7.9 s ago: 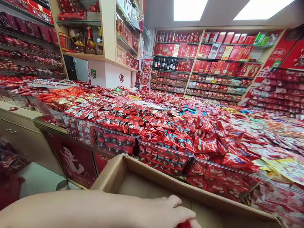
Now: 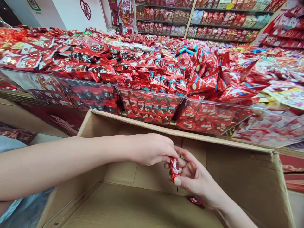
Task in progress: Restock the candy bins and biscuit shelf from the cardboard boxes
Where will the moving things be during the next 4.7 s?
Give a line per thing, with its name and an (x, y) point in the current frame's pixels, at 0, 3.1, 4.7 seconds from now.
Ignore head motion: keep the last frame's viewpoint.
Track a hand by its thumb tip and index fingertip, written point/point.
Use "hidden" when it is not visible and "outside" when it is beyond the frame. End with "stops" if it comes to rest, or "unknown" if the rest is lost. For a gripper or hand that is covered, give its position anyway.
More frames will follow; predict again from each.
left hand: (170, 162)/(176, 167) (185, 146)/(182, 149) (168, 172)/(178, 158)
right hand: (175, 181)/(172, 149) (190, 166)/(192, 166) unknown

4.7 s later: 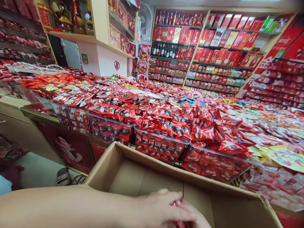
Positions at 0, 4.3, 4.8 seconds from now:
left hand: outside/(189, 208) (162, 100)/(161, 101) (160, 104)/(159, 105)

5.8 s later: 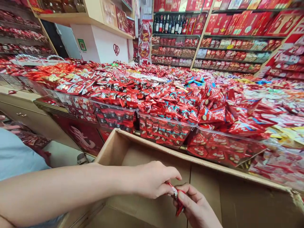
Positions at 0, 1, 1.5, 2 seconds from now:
small red wrapped candy: (173, 191) (167, 83) hidden hidden
small red wrapped candy: (180, 207) hidden hidden (182, 192)
left hand: (173, 192)/(182, 183) (173, 80)/(169, 84) (178, 84)/(176, 85) (191, 157)/(199, 157)

